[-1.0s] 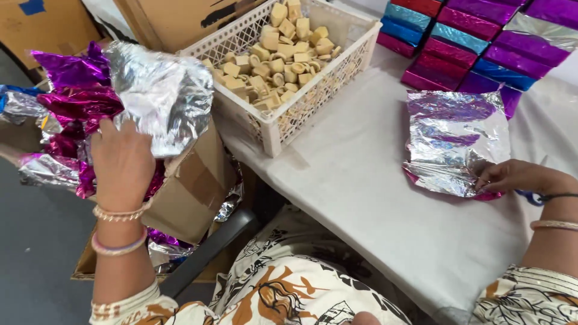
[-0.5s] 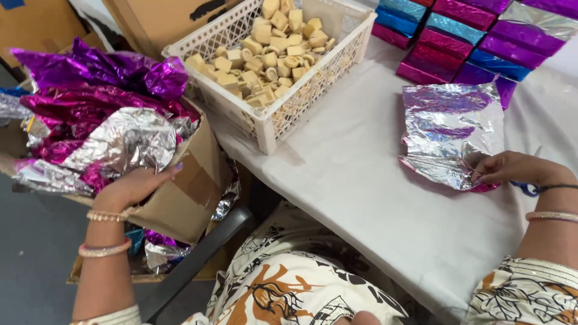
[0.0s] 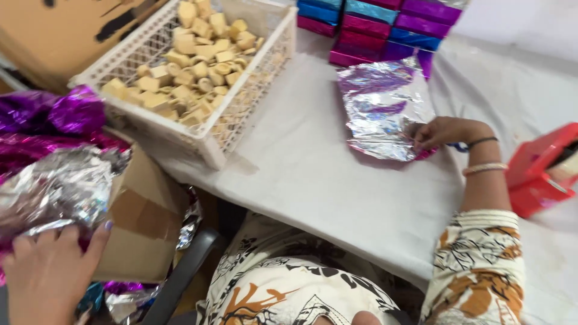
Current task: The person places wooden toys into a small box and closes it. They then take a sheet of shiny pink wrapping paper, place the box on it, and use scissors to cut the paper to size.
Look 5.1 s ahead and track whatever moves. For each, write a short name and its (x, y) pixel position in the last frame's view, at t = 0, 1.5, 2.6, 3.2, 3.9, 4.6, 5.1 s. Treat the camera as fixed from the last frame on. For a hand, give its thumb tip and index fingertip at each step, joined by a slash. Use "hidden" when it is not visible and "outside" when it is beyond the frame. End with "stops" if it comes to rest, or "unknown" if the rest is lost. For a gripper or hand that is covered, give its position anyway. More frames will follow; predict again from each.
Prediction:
pink foil wrapping sheet with silver back: (386, 110) (374, 111) (348, 129) (351, 130) (351, 121) (347, 115) (349, 97)
crumpled silver foil sheet: (60, 190) (113, 169) stops
left hand: (103, 230)/(69, 236) (400, 118)/(408, 103) (389, 146)/(389, 114) (392, 134)/(384, 107) (381, 124)/(377, 98) (327, 139)/(335, 131) (348, 81)/(350, 82)
right hand: (420, 149)/(417, 149) (429, 147)/(421, 145) (413, 128)/(421, 128) (430, 125)/(430, 118) (423, 106)/(431, 104) (349, 165)/(370, 143) (370, 114)/(379, 102)

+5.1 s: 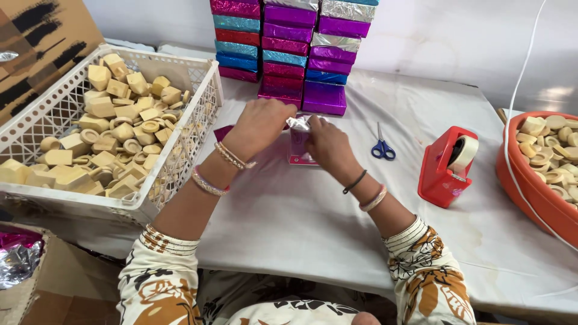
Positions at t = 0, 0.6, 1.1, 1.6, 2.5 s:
pink foil wrapping sheet with silver back: (287, 126) (317, 196) (305, 176) (296, 167) (291, 167)
left hand: (284, 113)/(286, 113) (272, 187)/(271, 181) (282, 134)/(276, 125) (329, 166)/(326, 140) (327, 171)/(329, 141)
right hand: (309, 138)/(314, 126) (363, 194)/(354, 190) (353, 145)/(354, 145) (350, 144)/(350, 144) (333, 130)/(329, 122)

